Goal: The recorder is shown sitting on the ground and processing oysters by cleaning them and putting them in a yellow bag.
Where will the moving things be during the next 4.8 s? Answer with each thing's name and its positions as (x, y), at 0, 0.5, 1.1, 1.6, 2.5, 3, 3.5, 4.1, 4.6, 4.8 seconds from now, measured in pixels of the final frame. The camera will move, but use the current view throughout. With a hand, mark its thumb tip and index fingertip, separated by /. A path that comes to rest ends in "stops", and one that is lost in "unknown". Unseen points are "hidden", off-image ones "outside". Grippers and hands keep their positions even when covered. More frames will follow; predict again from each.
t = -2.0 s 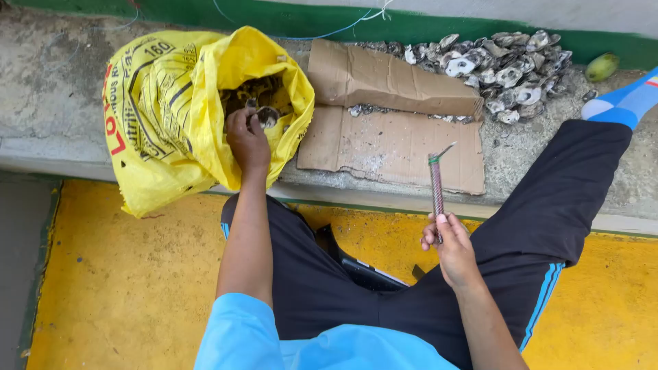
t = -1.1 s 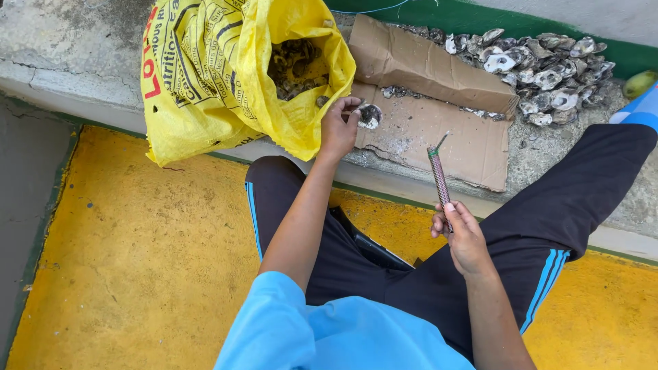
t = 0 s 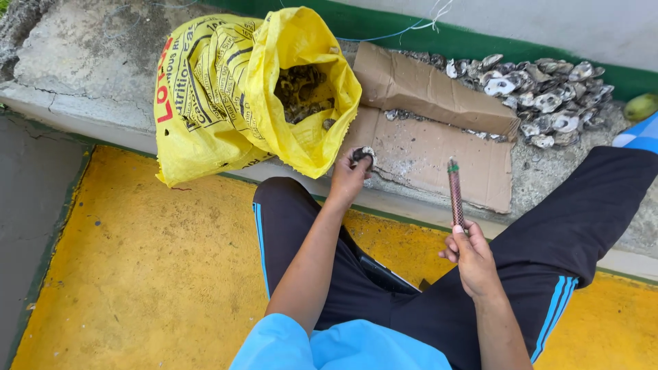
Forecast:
hose-handled pick with a nail tip: (455, 197) (429, 183) (411, 192) (397, 190) (393, 207) (391, 209) (392, 209) (405, 208) (396, 207) (397, 206)
dark and white oyster shell: (363, 158) (357, 168) (364, 175) (366, 171) (370, 182) stops
left hand: (367, 158)/(368, 152) (364, 167)/(362, 163) (369, 187)/(364, 156) (360, 183)/(372, 156) (371, 196)/(375, 168) stops
right hand: (458, 228)/(451, 227) (438, 207)/(429, 207) (422, 212)/(427, 201) (408, 210)/(414, 198) (399, 231)/(405, 221) (404, 229)/(412, 216) (402, 228)/(409, 215) (412, 228)/(418, 216) (408, 230)/(397, 232) (412, 226)/(401, 230)

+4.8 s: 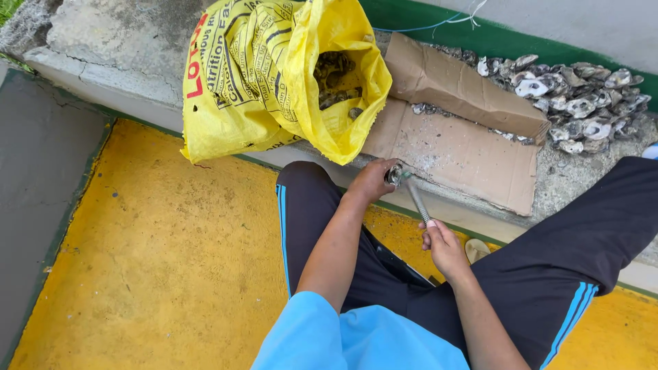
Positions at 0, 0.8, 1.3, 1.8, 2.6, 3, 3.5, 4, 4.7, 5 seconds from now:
left hand: (393, 191)/(399, 161) (394, 189)/(398, 160) (392, 195)/(397, 165) (396, 200)/(400, 176) (395, 196)/(401, 168) (393, 196)/(398, 164) (396, 196)/(401, 173) (397, 197)/(402, 167) (398, 198)/(404, 169) (399, 196)/(406, 172)
right hand: (432, 223)/(420, 227) (432, 226)/(431, 223) (436, 230)/(432, 225) (432, 231)/(432, 235) (433, 229)/(430, 231) (433, 226)/(431, 228) (441, 230)/(437, 226) (436, 228)/(434, 230) stops

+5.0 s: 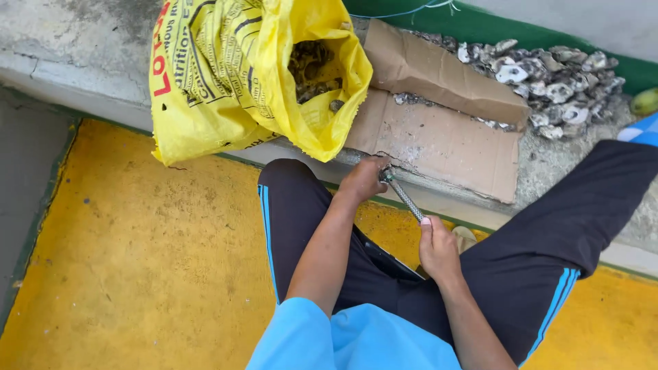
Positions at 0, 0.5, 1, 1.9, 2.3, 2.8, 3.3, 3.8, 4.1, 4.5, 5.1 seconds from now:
hose-handled pick with a nail tip: (407, 201) (421, 196) (409, 199) (412, 192) (419, 196) (412, 197) (412, 199) (412, 195) (454, 195) (463, 191) (427, 187)
dark and white oyster shell: (385, 175) (384, 175) (384, 172) (385, 171) (384, 172) (385, 172) (387, 174) (383, 173) (384, 160) (380, 143) (383, 145)
left hand: (384, 185)/(389, 160) (384, 187)/(388, 161) (383, 186)/(388, 158) (381, 187)/(388, 159) (381, 187)/(385, 157) (384, 186)/(388, 156) (383, 187)/(388, 160) (383, 189)/(388, 163) (392, 176)/(384, 155) (371, 138)/(385, 146) (376, 143)/(387, 154)
right hand: (424, 219)/(422, 222) (432, 218)/(426, 220) (425, 215)/(421, 218) (427, 210)/(413, 213) (430, 214)/(417, 216) (430, 220)/(416, 219) (426, 220)/(413, 226) (430, 223)/(416, 228) (469, 222)/(449, 225) (481, 221)/(458, 223) (437, 220)/(420, 219)

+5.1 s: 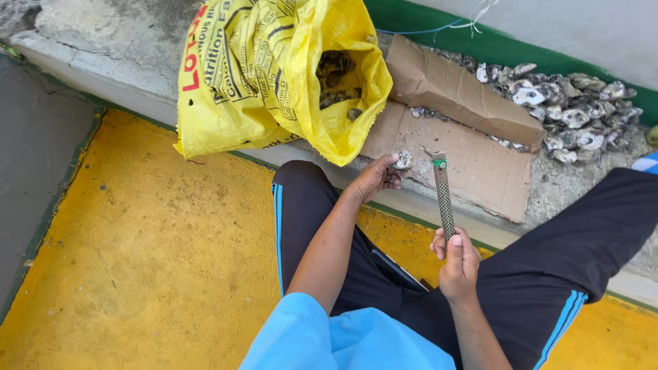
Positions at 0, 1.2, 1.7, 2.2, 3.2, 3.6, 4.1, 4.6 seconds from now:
hose-handled pick with a nail tip: (445, 203) (610, 230) (585, 215) (561, 200) (545, 210) (490, 215) (447, 217) (449, 211)
small grey-white oyster shell: hidden hidden hidden hidden (322, 80) (395, 151) (397, 177) (394, 178)
left hand: (396, 157)/(406, 168) (424, 145)/(412, 118) (315, 112)/(307, 98) (300, 82)/(297, 68) (313, 87)/(321, 87) (389, 152)/(398, 137) (387, 177)/(391, 164) (397, 180)/(393, 175)
right hand: (453, 236)/(436, 234) (617, 272)/(582, 268) (641, 276)/(627, 268) (580, 232)/(553, 230) (564, 238)/(537, 240) (510, 239)/(488, 243) (462, 240)/(446, 247) (453, 238)/(440, 241)

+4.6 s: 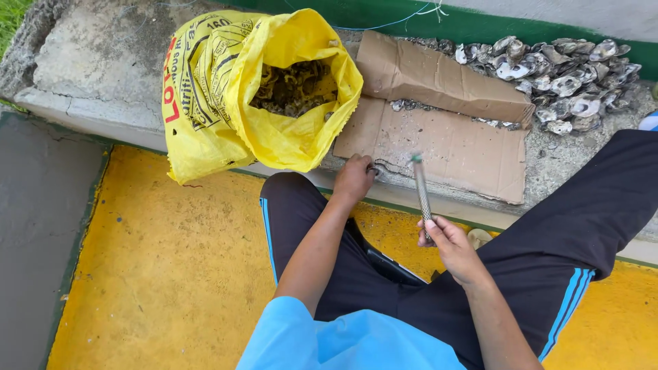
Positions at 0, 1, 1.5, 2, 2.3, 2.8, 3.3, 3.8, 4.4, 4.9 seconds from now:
hose-handled pick with a nail tip: (424, 196) (393, 198) (390, 200) (389, 196) (387, 197) (385, 194) (383, 191) (386, 197) (383, 194) (396, 183)
left hand: (375, 171)/(372, 166) (362, 171)/(357, 172) (364, 176)/(363, 172) (359, 177)/(355, 175) (357, 172)/(355, 171) (362, 167)/(357, 169) (359, 169)/(358, 180) (361, 168)/(359, 178) stops
right hand: (430, 223)/(419, 227) (404, 219)/(395, 225) (404, 220)/(394, 226) (404, 219)/(395, 223) (402, 217)/(394, 223) (399, 218)/(394, 223) (401, 213)/(394, 219) (407, 218)/(399, 221) (399, 219)/(398, 216) (406, 220)/(402, 229)

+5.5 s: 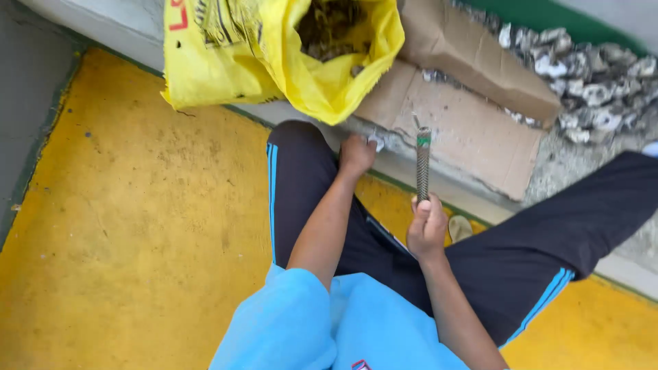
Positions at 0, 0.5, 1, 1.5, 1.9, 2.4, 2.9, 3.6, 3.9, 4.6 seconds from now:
hose-handled pick with a nail tip: (423, 171) (416, 169) (406, 177) (409, 177) (400, 183) (402, 177) (395, 177) (413, 168) (413, 169) (392, 179)
left hand: (376, 141)/(369, 147) (376, 144)/(367, 143) (377, 146)/(371, 147) (374, 147)/(370, 149) (371, 152)/(369, 158) (371, 153)/(367, 157) (375, 151)/(373, 153) (375, 146)/(374, 148) (374, 146)/(374, 150) (372, 155)/(371, 155)
right hand: (422, 209)/(415, 214) (419, 199)/(409, 208) (414, 198)/(408, 202) (424, 202)/(416, 209) (404, 203)/(409, 213) (404, 196)/(411, 193) (401, 193)/(405, 188) (410, 198)/(411, 196) (412, 199)/(412, 194) (401, 202)/(404, 198)

